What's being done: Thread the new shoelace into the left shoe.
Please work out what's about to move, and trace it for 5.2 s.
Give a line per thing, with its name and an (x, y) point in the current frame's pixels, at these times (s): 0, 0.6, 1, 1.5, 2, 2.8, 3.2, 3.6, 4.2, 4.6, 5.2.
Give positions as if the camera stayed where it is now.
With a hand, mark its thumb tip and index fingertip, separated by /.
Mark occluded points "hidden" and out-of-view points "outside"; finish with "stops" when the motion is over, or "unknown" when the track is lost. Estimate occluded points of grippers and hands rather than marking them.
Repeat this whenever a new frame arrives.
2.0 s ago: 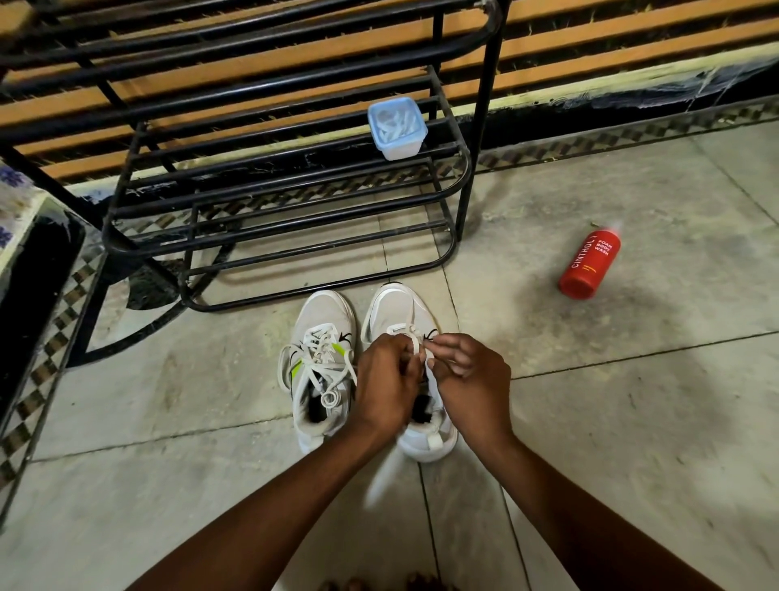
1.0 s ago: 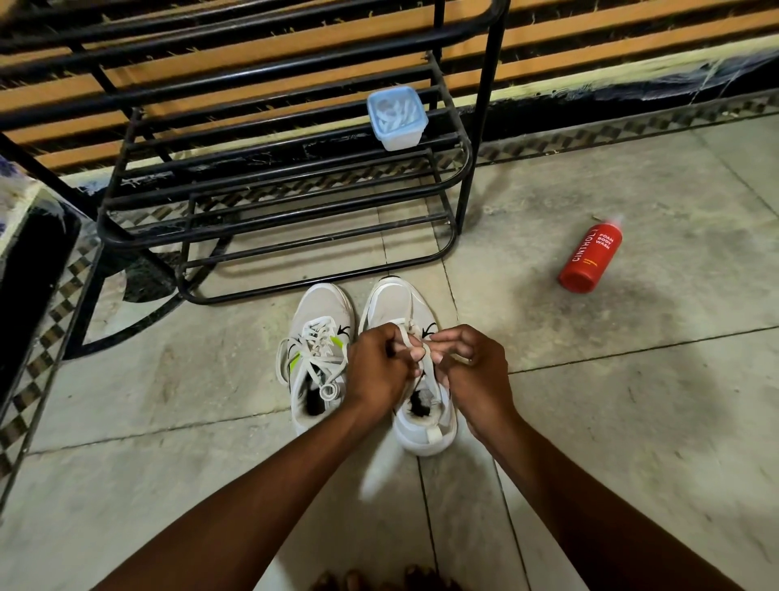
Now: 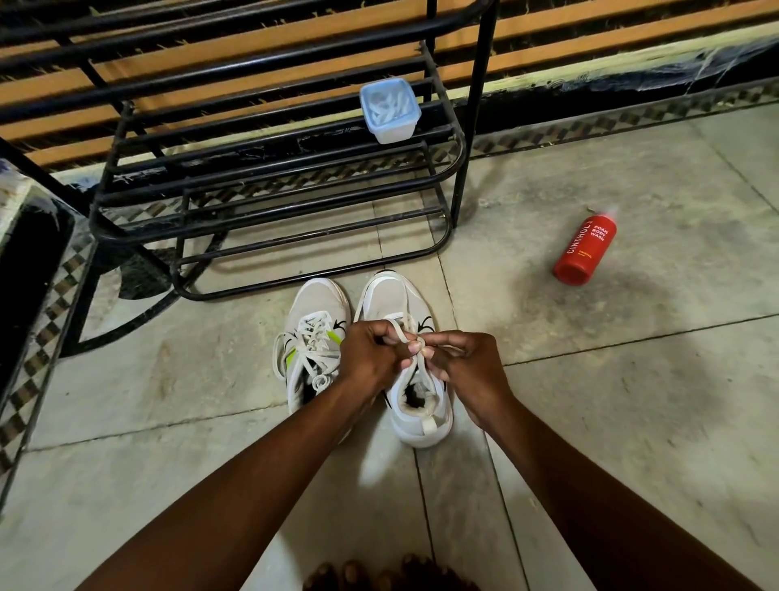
white shoelace: (414, 345) (415, 345) (414, 344) (412, 344) (412, 338) (415, 333) (414, 330) (414, 335) (418, 336) (415, 336) (402, 334)
left hand: (417, 346)/(410, 349) (405, 344)/(397, 351) (416, 344)/(405, 346) (407, 344)/(405, 348) (425, 365)/(400, 335) (426, 370)/(393, 357) (425, 371)/(394, 355) (424, 369)/(395, 348) (427, 369)/(396, 352) (426, 369)/(398, 346) (397, 349)/(383, 359)
right hand: (426, 352)/(421, 341) (425, 355)/(421, 338) (424, 352)/(423, 340) (428, 348)/(419, 340) (438, 345)/(430, 348) (488, 282)/(486, 285) (469, 294)/(457, 304) (446, 363)/(451, 356) (478, 274)/(472, 291) (451, 335)/(462, 354) (429, 366)/(430, 366)

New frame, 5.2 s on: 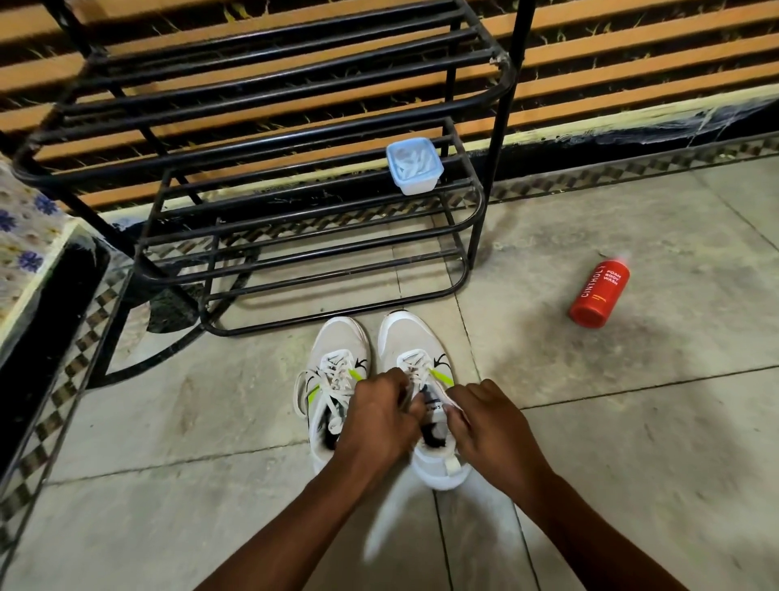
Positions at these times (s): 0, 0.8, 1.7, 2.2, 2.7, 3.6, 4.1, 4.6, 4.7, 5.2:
white shoelace: (424, 375) (416, 377) (413, 363) (421, 348) (418, 328) (411, 309) (412, 304) (401, 309) (402, 306) (408, 305)
left hand: (419, 390)/(405, 399) (393, 335)/(403, 343) (372, 247)/(357, 213) (388, 207)/(355, 176) (362, 158)/(363, 147) (363, 115)/(307, 67) (337, 74)/(337, 8) outside outside outside
right hand: (450, 408)/(451, 407) (458, 336)/(454, 342) (481, 230)/(443, 232) (488, 143)/(472, 160) (491, 119)/(454, 144) (470, 16)/(436, 36) outside/(434, 4) outside outside outside

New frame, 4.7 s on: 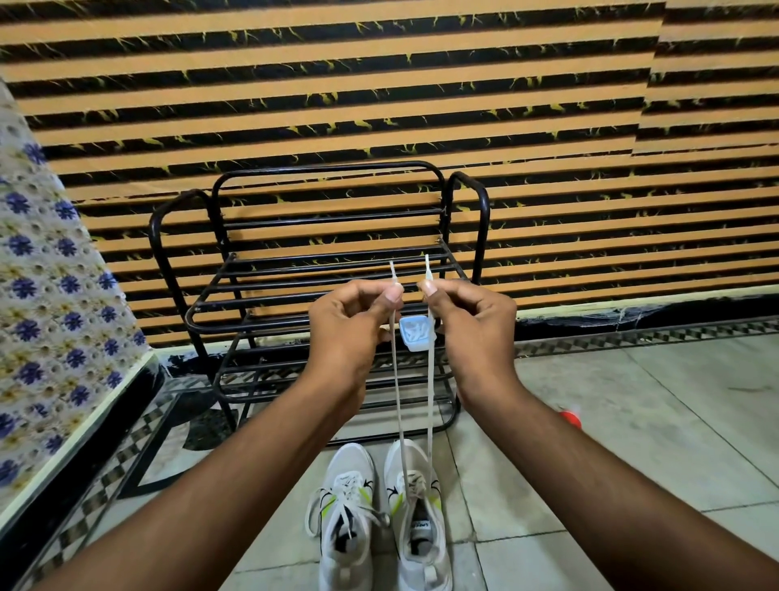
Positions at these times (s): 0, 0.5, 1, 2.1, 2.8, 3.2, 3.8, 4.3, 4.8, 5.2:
white shoelace: (415, 402) (418, 400) (415, 404) (413, 403) (414, 476) (419, 494) (421, 496) (381, 493) (376, 497) (398, 489)
left hand: (395, 291)/(398, 293) (407, 292)/(409, 293) (403, 292)/(403, 293) (398, 299)/(400, 300) (376, 417)/(386, 407) (393, 515)/(406, 502) (431, 476)/(437, 493) (355, 461)/(363, 458) (374, 469)/(369, 471) (392, 447)/(384, 455)
right hand: (428, 285)/(426, 281) (427, 288)/(425, 282) (421, 291)/(421, 285) (420, 295)/(420, 288) (442, 425)/(434, 413) (438, 497)/(433, 491) (418, 495)/(429, 502) (399, 506)/(410, 523) (397, 512)/(408, 511) (422, 480)/(423, 471)

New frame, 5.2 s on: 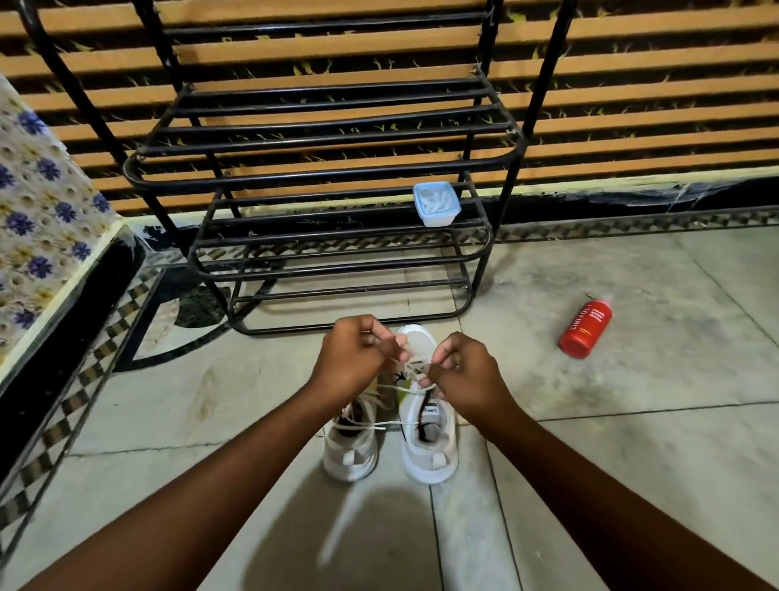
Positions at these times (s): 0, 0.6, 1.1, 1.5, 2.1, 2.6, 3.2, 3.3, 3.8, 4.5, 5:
white shoelace: (408, 381) (433, 361) (431, 362) (426, 359) (421, 357) (425, 362) (427, 384) stops
left hand: (402, 338)/(392, 346) (432, 334)/(428, 346) (435, 352)/(424, 360) (416, 365)/(426, 348) (412, 335)/(406, 330) (381, 352)/(373, 355) (334, 375)/(337, 375) (331, 377)/(335, 378) (329, 383)/(335, 387) (331, 386)/(333, 389) (327, 384)/(328, 387)
right hand: (435, 373)/(438, 364) (461, 326)/(446, 331) (439, 342)/(439, 346) (442, 346)/(440, 342) (442, 349)/(437, 346) (467, 351)/(484, 358) (515, 374)/(523, 362) (518, 378)/(528, 367) (518, 387)/(532, 378) (517, 389)/(530, 382) (518, 393)/(530, 386)

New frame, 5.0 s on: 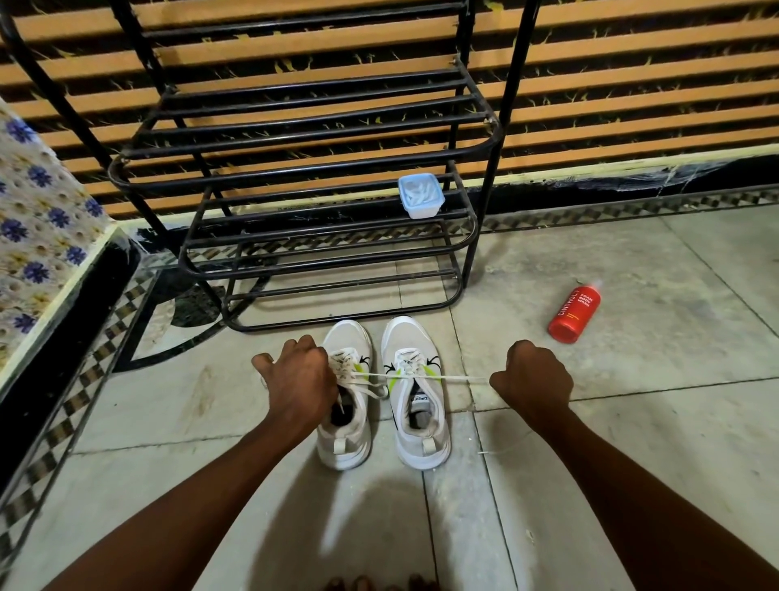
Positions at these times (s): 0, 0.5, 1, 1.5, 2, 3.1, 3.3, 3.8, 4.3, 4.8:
white shoelace: (414, 377) (416, 374) (416, 357) (415, 339) (415, 348) (414, 347) (421, 351) (425, 358) (417, 345) (415, 349)
left hand: (319, 375)/(320, 379) (338, 354)/(327, 365) (389, 313)/(388, 334) (405, 332)/(415, 323) (413, 341)/(407, 326) (373, 314)/(382, 318) (381, 308)/(384, 315) (398, 306)/(393, 310) (410, 313)/(414, 322) (417, 335)/(412, 339)
right hand: (506, 378)/(517, 371) (500, 397)/(510, 398) (433, 344)/(428, 348) (425, 327)/(417, 321) (423, 340)/(409, 335) (473, 316)/(454, 312) (477, 318)/(462, 316) (461, 332)/(455, 321) (438, 319)/(421, 316) (429, 324)/(421, 320)

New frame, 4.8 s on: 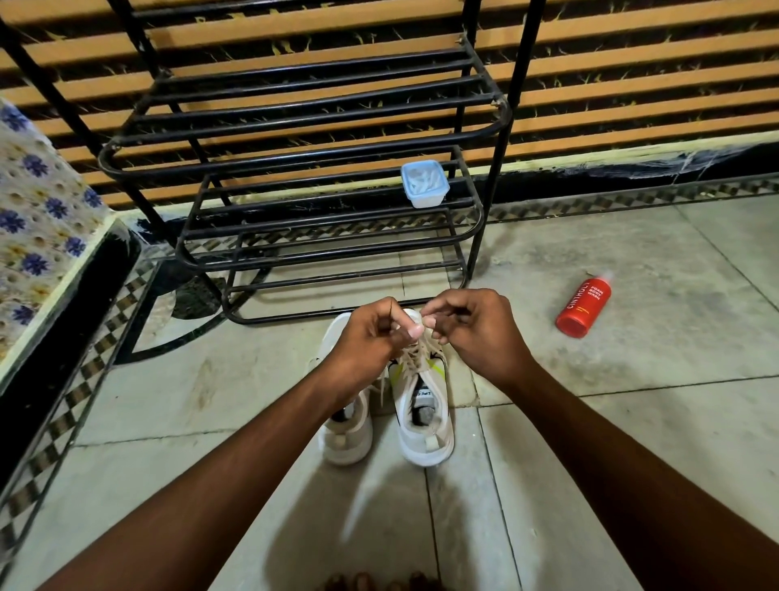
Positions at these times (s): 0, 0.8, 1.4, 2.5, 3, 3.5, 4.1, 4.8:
white shoelace: (417, 344) (406, 336) (410, 339) (415, 371) stops
left hand: (419, 329)/(414, 333) (390, 324)/(391, 307) (363, 340)/(376, 339) (307, 384)/(312, 386) (275, 429)/(292, 403) (271, 426)/(289, 400) (267, 423)/(287, 399) (400, 432)/(401, 420)
right hand: (432, 318)/(424, 314) (424, 329)/(416, 321) (442, 333)/(440, 333) (521, 385)/(519, 380) (524, 374)/(517, 371) (523, 374)/(513, 370) (524, 374)/(513, 370) (454, 393)/(452, 380)

